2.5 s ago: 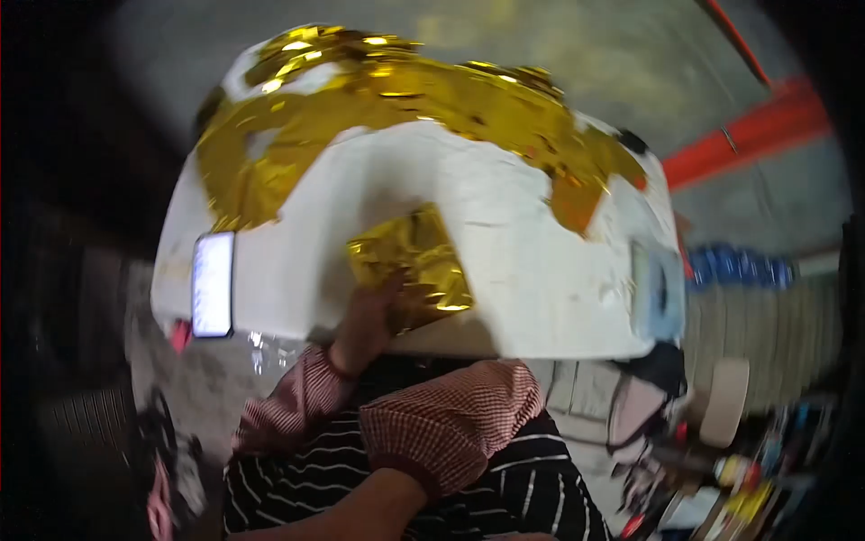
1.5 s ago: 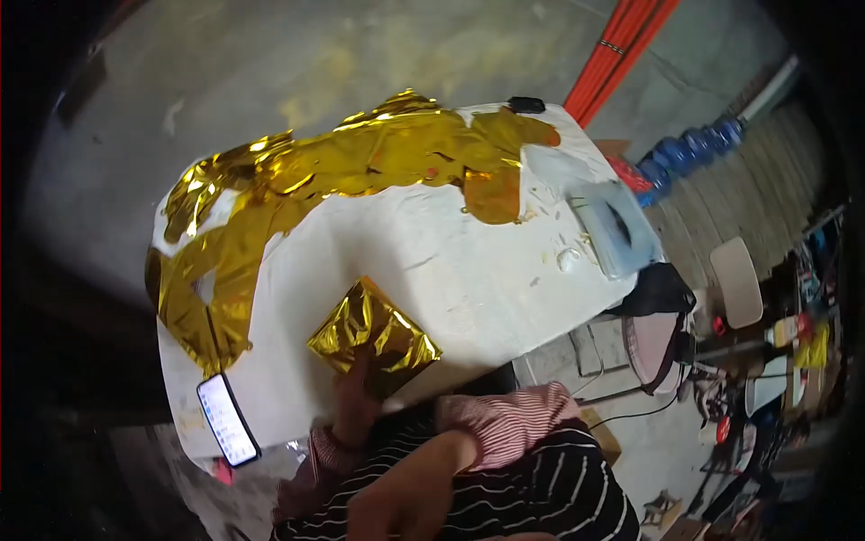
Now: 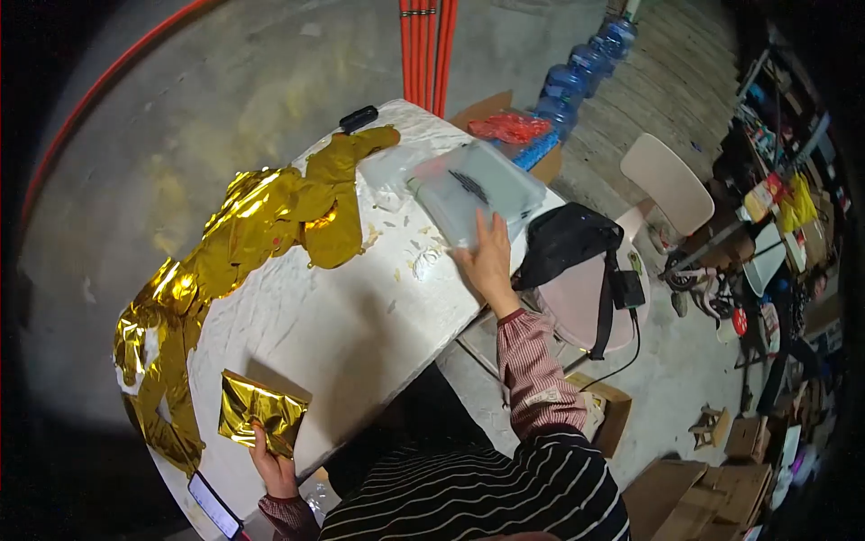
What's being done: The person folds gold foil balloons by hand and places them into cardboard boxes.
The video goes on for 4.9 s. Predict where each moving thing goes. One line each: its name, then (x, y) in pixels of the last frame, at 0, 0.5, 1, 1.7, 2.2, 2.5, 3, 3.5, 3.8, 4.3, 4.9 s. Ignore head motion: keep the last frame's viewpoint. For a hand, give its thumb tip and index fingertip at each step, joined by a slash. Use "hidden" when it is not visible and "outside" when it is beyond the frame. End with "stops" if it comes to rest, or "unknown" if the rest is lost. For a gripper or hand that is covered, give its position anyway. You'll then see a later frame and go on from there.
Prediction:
folded gold foil balloon bundle: (262, 411) (257, 411) (264, 399) (256, 408) (257, 398) (256, 397) (249, 416) (248, 419) (252, 412) (256, 407) (283, 376)
left hand: (254, 428)/(254, 409) (258, 428)/(256, 413) (279, 417)/(268, 402) (270, 423)/(265, 408) (251, 410)/(252, 393) (259, 412)/(257, 396) (249, 424)/(251, 411) (246, 427)/(242, 411) (252, 421)/(248, 404) (256, 418)/(256, 400) (280, 394)/(281, 374)
right hand: (460, 249)/(484, 212) (474, 243)/(489, 205) (691, 252)/(681, 238) (651, 231)/(629, 204) (704, 275)/(687, 256) (480, 358)/(465, 345) (247, 527)/(238, 521) (263, 528)/(239, 523) (269, 532)/(239, 525) (262, 532)/(233, 526) (255, 533)/(238, 528)

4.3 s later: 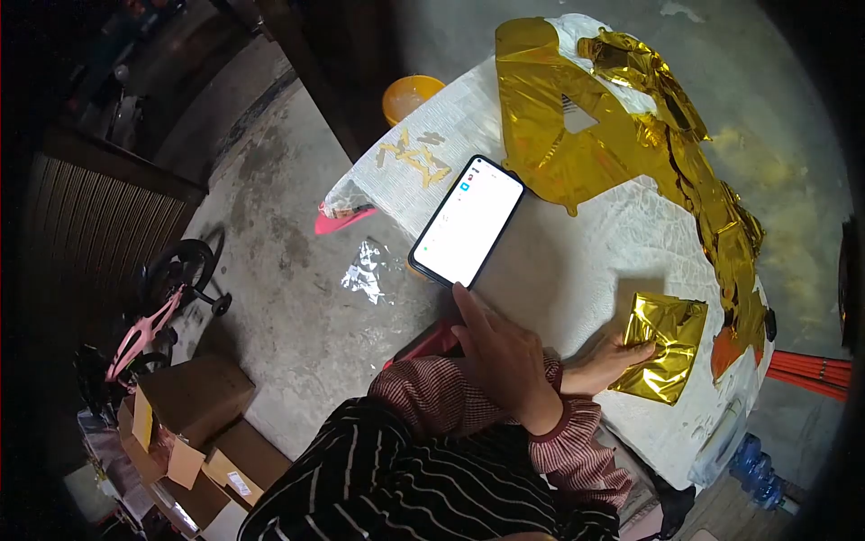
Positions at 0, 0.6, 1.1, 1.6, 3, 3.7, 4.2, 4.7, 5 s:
black smartphone: (468, 222) (468, 222) (468, 222) (468, 222) (468, 223) (437, 261) (449, 228) (465, 209) (465, 209)
left hand: (651, 348)/(660, 337) (648, 350)/(645, 324) (649, 349)/(644, 313) (646, 351)/(648, 330) (648, 347)/(658, 345) (659, 344)/(674, 347) (652, 345)/(664, 334) stops
right hand: (459, 335)/(460, 285) (461, 330)/(459, 296) (449, 327)/(447, 279) (529, 244)/(516, 195) (463, 291)/(436, 291) (440, 346)/(419, 341) (450, 297)/(431, 295) outside unknown

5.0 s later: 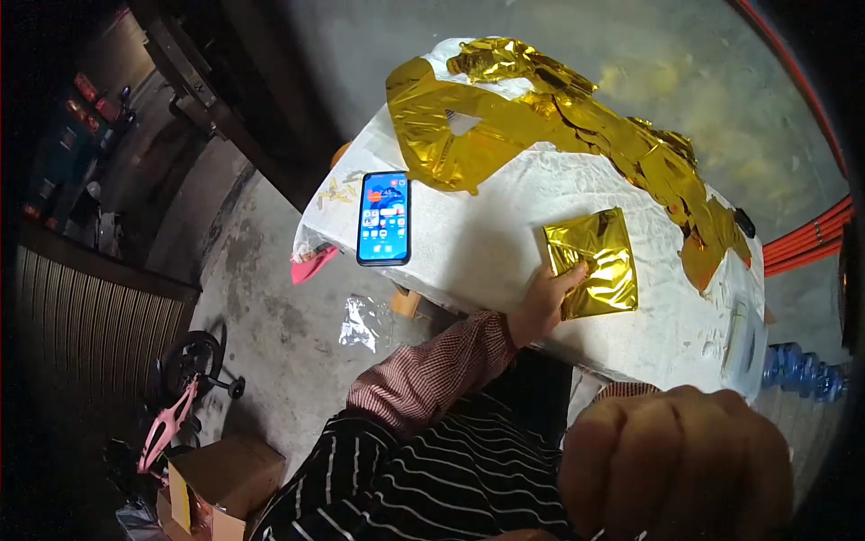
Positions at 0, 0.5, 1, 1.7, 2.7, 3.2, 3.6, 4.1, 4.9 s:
stack of orange FALL printed cards: hidden hidden hidden hidden hidden hidden hidden (749, 452) (819, 397)
left hand: (582, 267)/(595, 258) (585, 279)/(596, 269) (574, 263)/(581, 257) (579, 264)/(586, 254) (579, 270)/(584, 260) (569, 267)/(571, 258) (564, 261)/(573, 258) (584, 272)/(596, 274) (579, 271)/(588, 268)

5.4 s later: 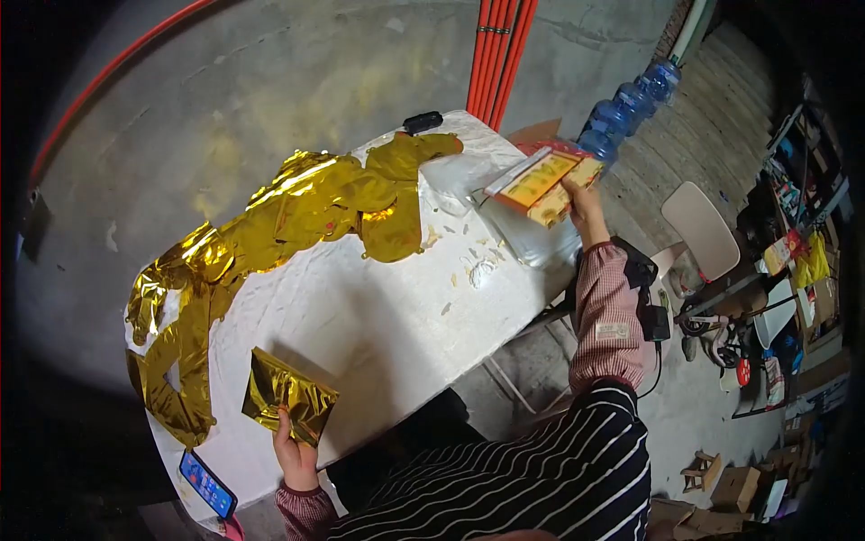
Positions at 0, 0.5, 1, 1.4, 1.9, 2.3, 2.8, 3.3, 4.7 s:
stack of orange FALL printed cards: (543, 183) (528, 179) (535, 188) (537, 200) (533, 207) (529, 204) (530, 201) (532, 201) (543, 211)
right hand: (563, 175)/(562, 171) (526, 199)/(538, 187) (516, 216)/(525, 211) (529, 205)/(533, 210) (516, 230)/(526, 222) (518, 228)/(524, 213) (522, 222)/(524, 217) (537, 224)/(537, 221) (551, 229)/(580, 223)

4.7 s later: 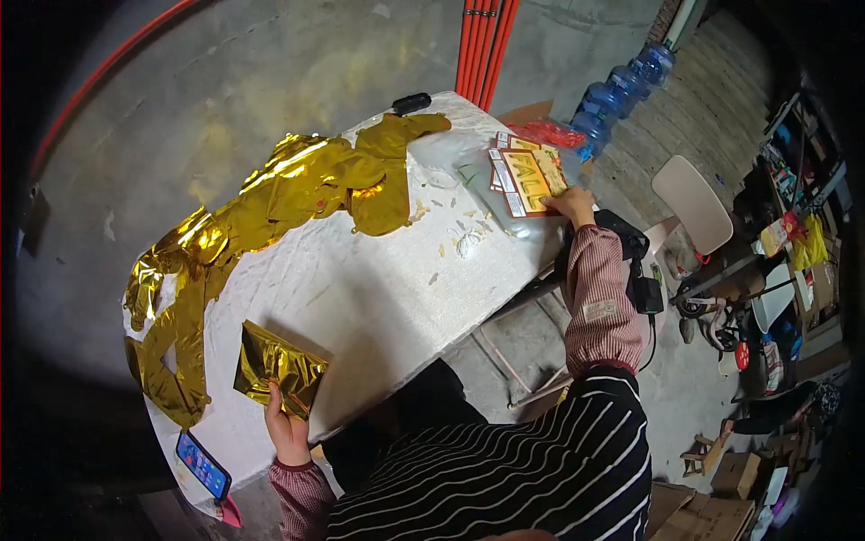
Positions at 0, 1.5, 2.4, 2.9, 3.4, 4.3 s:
folded gold foil balloon bundle: (278, 369) (280, 369) (279, 368) (280, 368) (281, 368) (292, 351)
stack of orange FALL printed cards: (528, 179) (525, 172) (526, 173) (522, 181) (506, 186) (506, 186)
single FALL card with plain cardboard back: hidden hidden hidden (513, 190) (538, 173) (352, 356)
left hand: (269, 386)/(273, 368) (268, 385)/(273, 367) (268, 385)/(272, 367) (269, 385)/(272, 366) (268, 385)/(272, 367) (280, 365)/(291, 349)
right hand: (541, 201)/(570, 195) (525, 180)/(526, 183) (526, 202)/(525, 194) (543, 207)/(563, 197) (574, 186)/(583, 191) (400, 396)/(394, 378)

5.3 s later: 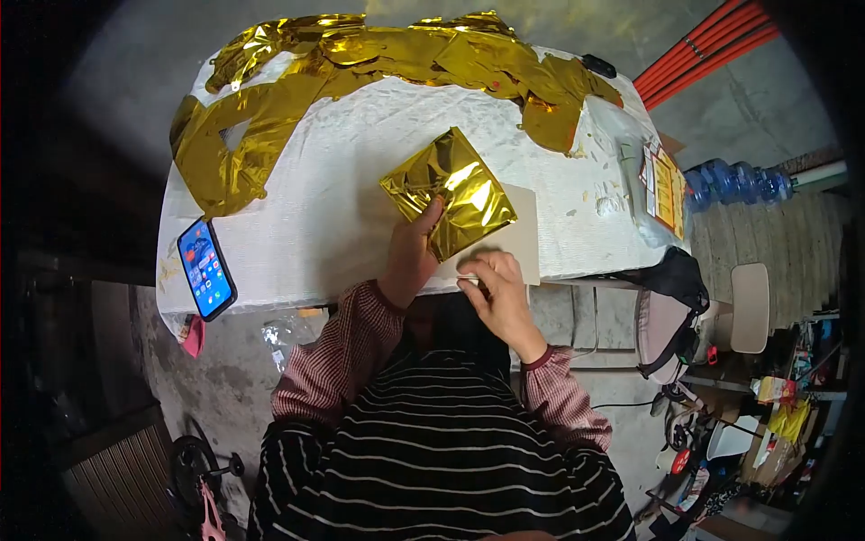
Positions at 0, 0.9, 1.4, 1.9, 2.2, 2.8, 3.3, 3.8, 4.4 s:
folded gold foil balloon bundle: (447, 192) (448, 193) (448, 193) (447, 194) (447, 193) (418, 184) (379, 181) (433, 194) (471, 221)
single FALL card with plain cardboard back: (480, 235) (484, 233) (485, 233) (482, 234) (484, 232) (526, 220) (557, 199) (520, 229) (497, 234)
left hand: (445, 211)/(450, 197) (437, 201)/(446, 188) (435, 199)/(444, 188) (435, 200)/(444, 187) (435, 200)/(444, 187) (401, 194)/(411, 186) (356, 195)/(369, 169) (415, 206)/(433, 193) (453, 222)/(471, 215)
right hand: (466, 281)/(470, 272) (487, 336)/(484, 328) (485, 287)/(492, 278) (490, 282)/(492, 277) (478, 342)/(490, 339) (595, 269)/(587, 268) (622, 225)/(629, 213) (589, 224)/(588, 211) (574, 219)/(549, 227)

